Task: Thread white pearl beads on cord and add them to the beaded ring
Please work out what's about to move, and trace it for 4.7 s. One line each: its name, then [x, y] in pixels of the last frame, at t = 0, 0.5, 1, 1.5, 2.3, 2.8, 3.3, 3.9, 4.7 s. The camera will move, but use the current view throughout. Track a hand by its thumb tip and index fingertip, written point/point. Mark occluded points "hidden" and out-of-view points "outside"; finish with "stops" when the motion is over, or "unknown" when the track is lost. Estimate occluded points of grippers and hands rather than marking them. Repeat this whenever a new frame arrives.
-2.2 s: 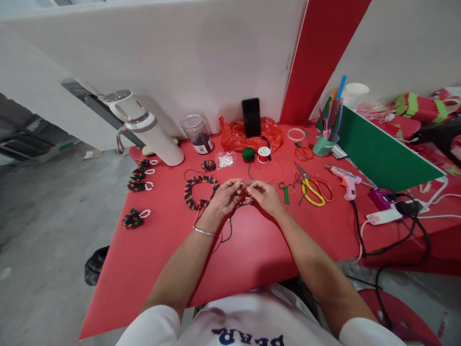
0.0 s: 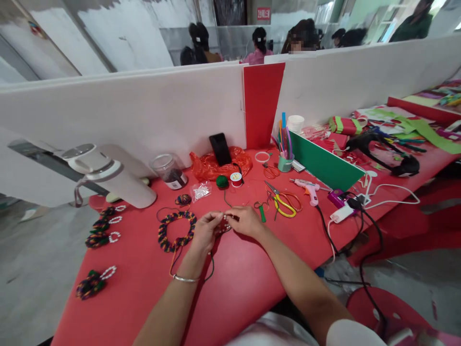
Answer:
left hand: [224, 215]/[220, 217] [224, 214]/[222, 217] [193, 233]/[197, 227] [185, 230]/[190, 226] [208, 240]/[207, 243] [203, 239]/[202, 241] [206, 235]/[204, 238] [200, 238]/[197, 232] [173, 233]/[176, 231]

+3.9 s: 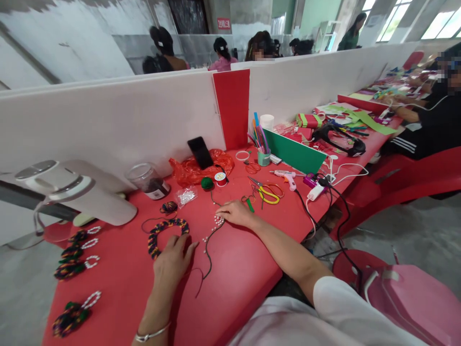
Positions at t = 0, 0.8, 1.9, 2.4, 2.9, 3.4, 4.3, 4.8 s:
thin red cord strung with white pearl beads: [217, 213] [217, 215] [215, 215] [206, 218] [205, 219] [205, 219] [207, 221] [215, 219]
left hand: [193, 240]/[189, 236] [164, 239]/[167, 238] [202, 238]/[205, 238] [202, 218]/[202, 219] [201, 220]/[202, 220] [202, 220]/[203, 221] [207, 220]/[205, 224] [211, 219]/[209, 223]
right hand: [217, 215]/[214, 216] [217, 213]/[215, 215] [217, 215]/[215, 217] [209, 217]/[208, 220] [205, 219]/[207, 223] [206, 219]/[206, 222] [209, 221]/[203, 223] [224, 212]/[214, 208]

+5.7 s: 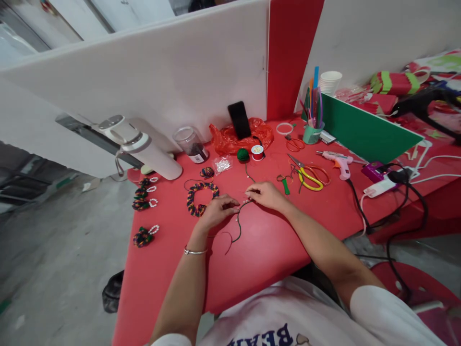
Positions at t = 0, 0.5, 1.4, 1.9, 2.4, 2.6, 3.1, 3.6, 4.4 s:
thin red cord strung with white pearl beads: [246, 194] [245, 196] [236, 196] [236, 196] [237, 197] [237, 198] [243, 197] stops
left hand: [239, 209]/[239, 206] [238, 202]/[237, 202] [232, 196]/[231, 195] [233, 196]/[231, 195] [238, 197]/[234, 197] [237, 196]/[233, 199] [240, 195]/[235, 201] [244, 197]/[242, 201] [239, 220]/[238, 219]
right hand: [248, 193]/[245, 196] [247, 195]/[244, 197] [239, 198]/[238, 200] [240, 198]/[239, 201] [239, 199]/[238, 201] [239, 200]/[236, 199] [250, 196]/[247, 198] [244, 202]/[237, 198] [247, 197]/[245, 200]

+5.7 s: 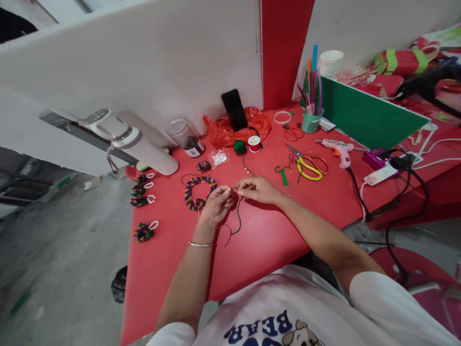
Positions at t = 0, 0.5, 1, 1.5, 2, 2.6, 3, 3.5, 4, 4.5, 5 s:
thin red cord strung with white pearl beads: [236, 189] [237, 190] [239, 191] [249, 189] [247, 189] [247, 188] [237, 187] [237, 189] [237, 189] [238, 191] [246, 193]
left hand: [231, 191]/[229, 191] [236, 191]/[232, 193] [240, 191]/[237, 195] [248, 192]/[245, 194] [240, 191]/[241, 192] [243, 193]/[244, 194] [232, 189]/[231, 187] [234, 190]/[233, 188] [235, 191]/[234, 189] [238, 190]/[234, 195] [245, 190]/[240, 196]
right hand: [239, 192]/[240, 195] [238, 192]/[238, 194] [241, 193]/[237, 194] [257, 184]/[249, 183] [248, 182]/[247, 185] [249, 182]/[248, 184] [241, 189]/[240, 191] [238, 191]/[239, 194] [239, 191]/[239, 194] [239, 191]/[237, 193] [254, 192]/[250, 194]

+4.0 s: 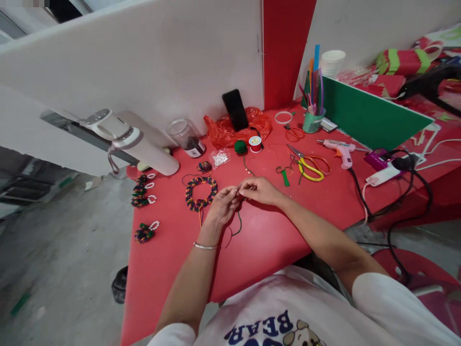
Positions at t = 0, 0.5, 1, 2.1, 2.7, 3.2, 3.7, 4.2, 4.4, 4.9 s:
thin red cord strung with white pearl beads: [238, 189] [239, 191] [247, 194] [245, 187] [239, 188] [239, 188] [239, 189] [241, 192] [242, 193] [252, 190]
left hand: [236, 191]/[235, 190] [239, 191]/[235, 195] [246, 191]/[241, 197] [238, 188]/[236, 189] [233, 189]/[234, 188] [234, 189]/[234, 189] [236, 190]/[235, 189] [242, 191]/[239, 195] [243, 193]/[240, 196] [244, 195]/[241, 200]
right hand: [240, 191]/[240, 194] [240, 192]/[238, 193] [255, 193]/[251, 195] [248, 187]/[249, 190] [241, 187]/[242, 191] [241, 188]/[242, 191] [241, 188]/[242, 191] [242, 194]/[239, 192] [243, 194]/[239, 196] [264, 187]/[258, 188]

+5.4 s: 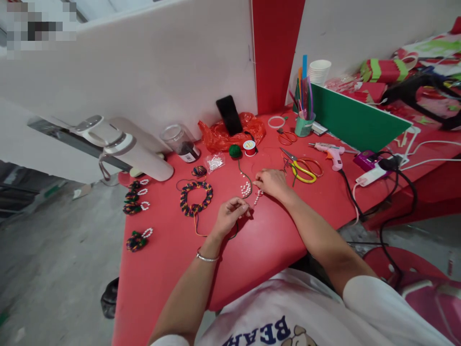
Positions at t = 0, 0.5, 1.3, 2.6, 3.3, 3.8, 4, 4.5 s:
thin red cord strung with white pearl beads: [257, 197] [253, 198] [248, 198] [231, 192] [250, 195] [252, 194] stops
left hand: [249, 204]/[247, 209] [249, 203]/[248, 205] [243, 198]/[242, 198] [225, 189]/[222, 192] [246, 202]/[246, 203] [248, 206]/[250, 203] [246, 211]/[249, 202] [244, 211]/[246, 200]
right hand: [255, 181]/[257, 181] [255, 190]/[251, 190] [252, 188]/[251, 190] [248, 197]/[237, 201] [261, 154]/[261, 161] [266, 150]/[266, 159] [266, 153]/[265, 160] [251, 184]/[252, 183]

